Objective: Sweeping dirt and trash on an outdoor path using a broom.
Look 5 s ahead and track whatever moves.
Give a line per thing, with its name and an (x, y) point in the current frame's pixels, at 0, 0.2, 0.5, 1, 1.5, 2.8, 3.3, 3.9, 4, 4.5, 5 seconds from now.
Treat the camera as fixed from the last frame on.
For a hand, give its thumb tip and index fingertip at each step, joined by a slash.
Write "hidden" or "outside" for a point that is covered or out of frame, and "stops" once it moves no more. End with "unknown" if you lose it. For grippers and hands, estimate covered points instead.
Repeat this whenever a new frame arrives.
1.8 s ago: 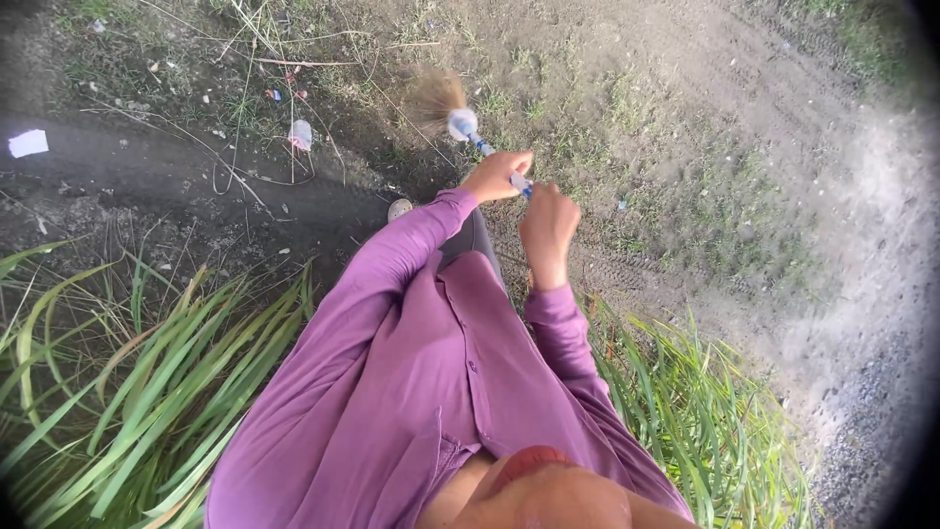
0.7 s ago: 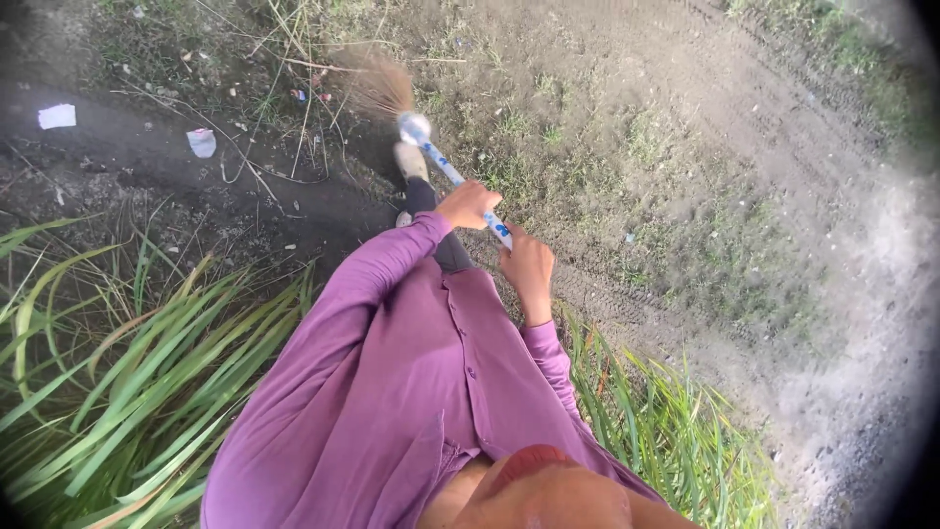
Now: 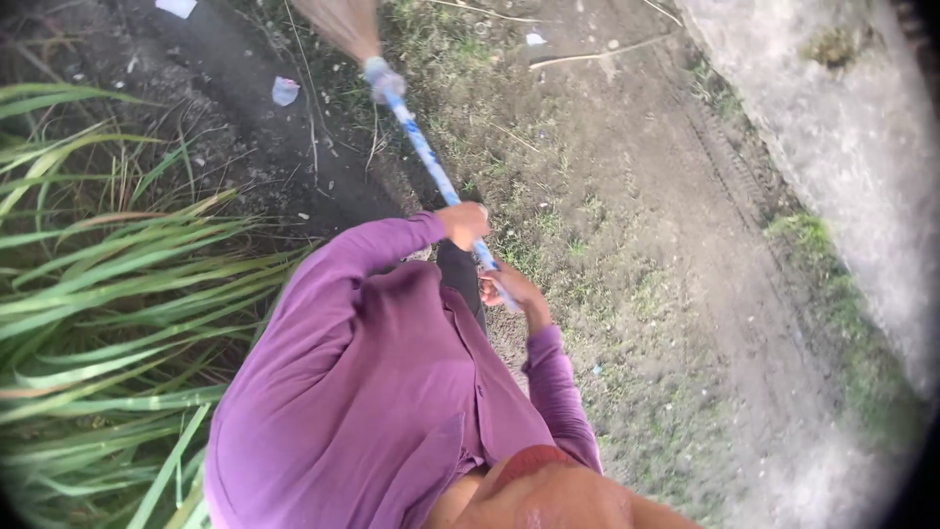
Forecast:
straw broom with blue-and-white handle: (399, 109) (474, 150) (579, 206) (465, 73) (660, 60) outside (562, 39) outside outside outside outside
pale dry stick: (587, 56) (587, 56) (587, 56) (587, 56) (587, 56) (587, 56) (587, 56) outside outside stops
left hand: (473, 245)/(475, 237) (528, 267)/(527, 259) (567, 280)/(569, 275) (526, 198)/(524, 191) (516, 110)/(524, 89) (531, 34)/(523, 52) (564, 97)/(559, 98) (436, 4)/(425, 8) (460, 15)/(450, 19) outside outside
right hand: (480, 275)/(481, 254) (533, 285)/(537, 292) (544, 284)/(540, 292) (522, 217)/(522, 218) (581, 125)/(584, 132) (526, 83)/(531, 87) (533, 127)/(536, 132) (454, 54)/(459, 57) (481, 55)/(481, 58) (459, 45)/(463, 47) outside

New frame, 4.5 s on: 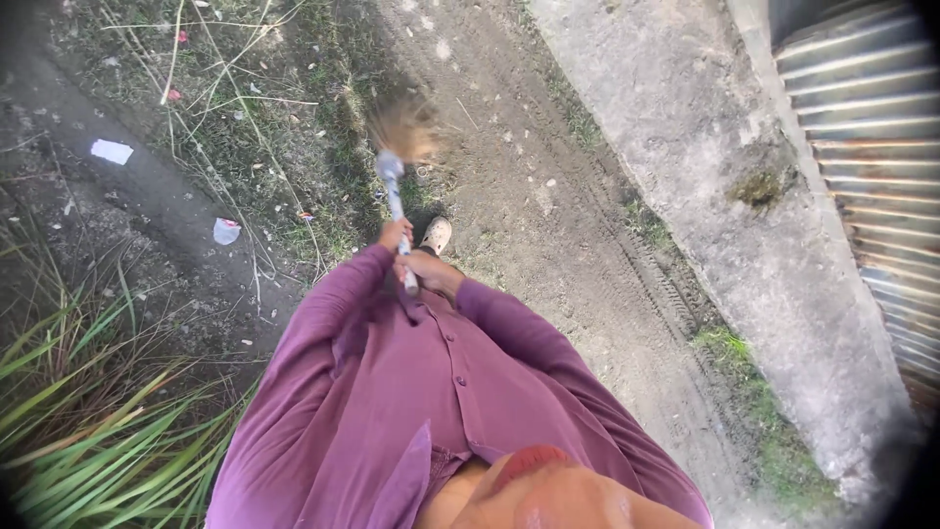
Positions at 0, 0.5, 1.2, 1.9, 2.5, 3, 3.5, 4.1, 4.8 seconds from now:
straw broom with blue-and-white handle: (391, 176) (367, 77) outside outside outside outside outside outside outside
left hand: (419, 211)/(419, 217) (429, 146)/(426, 151) (338, 34)/(334, 39) outside outside outside outside outside outside
right hand: (394, 260)/(397, 266) (433, 202)/(435, 201) (381, 84)/(380, 83) outside outside outside outside outside outside

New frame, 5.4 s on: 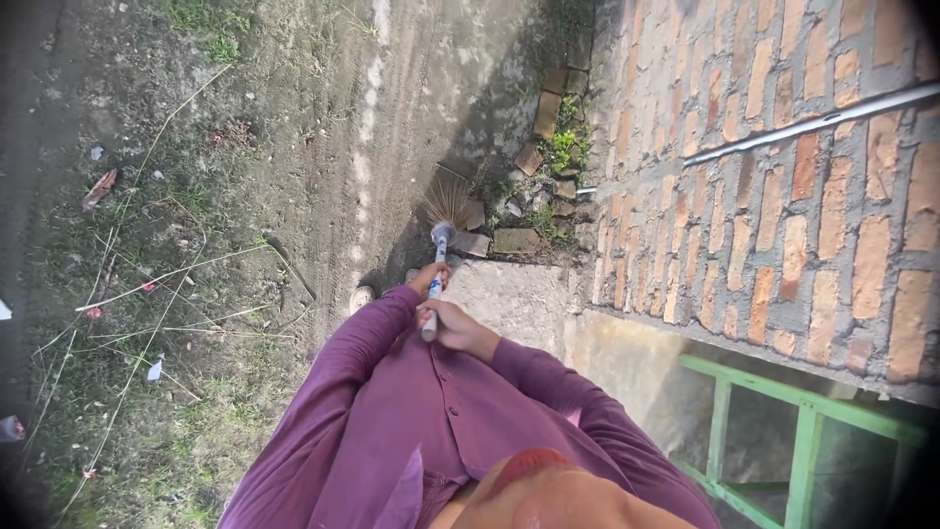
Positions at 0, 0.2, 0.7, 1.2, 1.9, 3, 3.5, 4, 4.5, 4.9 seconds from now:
straw broom with blue-and-white handle: (442, 244) (379, 241) (178, 247) (286, 420) (198, 399) (113, 492) (112, 420) (177, 486) (213, 498) (172, 480)
left hand: (454, 257)/(451, 263) (401, 248)/(403, 253) (275, 264)/(281, 266) (318, 353)/(325, 350) (299, 349)/(304, 349) (196, 404)/(202, 406) (167, 396)/(180, 394) (259, 394)/(269, 387) (254, 416)/(259, 413) (266, 424)/(277, 419)
right hand: (420, 305)/(423, 306) (386, 298)/(387, 298) (332, 319)/(329, 318) (358, 362)/(361, 356) (337, 359)/(339, 355) (234, 405)/(235, 400) (231, 400)/(234, 397) (268, 424)/(274, 416) (273, 468)/(278, 448) (299, 443)/(298, 421)

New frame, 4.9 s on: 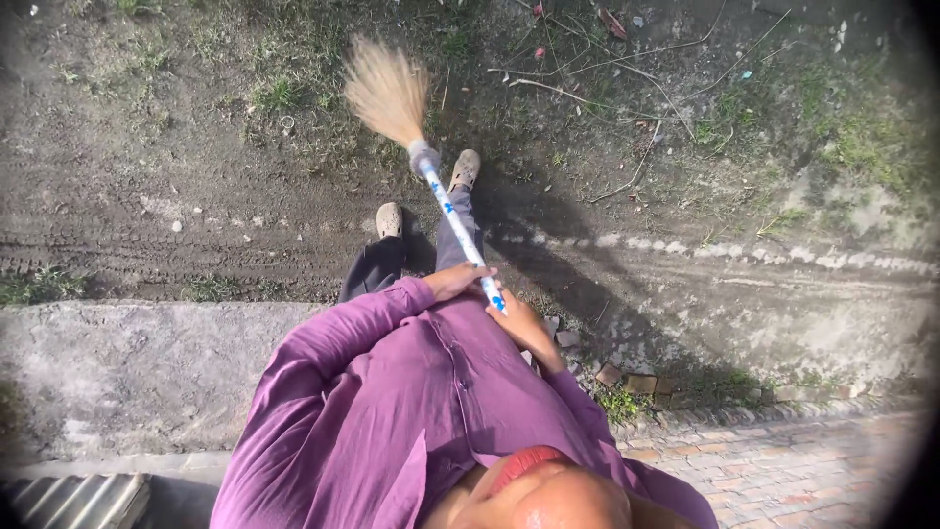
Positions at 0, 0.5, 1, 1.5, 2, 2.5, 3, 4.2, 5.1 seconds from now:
straw broom with blue-and-white handle: (430, 175) (466, 129) (537, 67) outside outside outside outside outside outside
left hand: (492, 268)/(494, 274) (511, 198)/(508, 204) (558, 167)/(549, 163) outside/(362, 3) (514, 15)/(506, 24) outside outside (515, 78)/(508, 81) (583, 79)/(576, 77)
right hand: (486, 305)/(496, 297) (501, 221)/(496, 224) (539, 193)/(543, 197) (347, 54)/(354, 61) (464, 38)/(464, 48) outside outside (485, 80)/(488, 84) (538, 84)/(540, 89)

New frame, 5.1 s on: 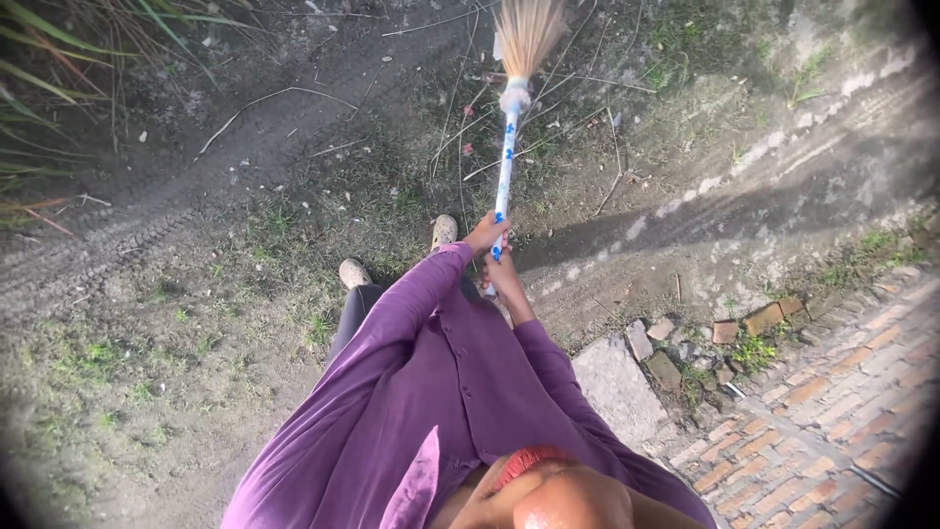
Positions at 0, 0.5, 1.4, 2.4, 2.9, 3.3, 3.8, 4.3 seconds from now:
straw broom with blue-and-white handle: (513, 116) (248, 205) (312, 68) outside outside outside outside outside
left hand: (514, 219)/(508, 217) (330, 209)/(334, 215) (336, 166)/(335, 171) (535, 77)/(529, 82) (401, 3)/(401, 14) outside outside outside
right hand: (482, 253)/(487, 253) (343, 251)/(349, 249) (317, 209)/(319, 214) (487, 123)/(491, 125) (397, 55)/(399, 55) outside outside outside

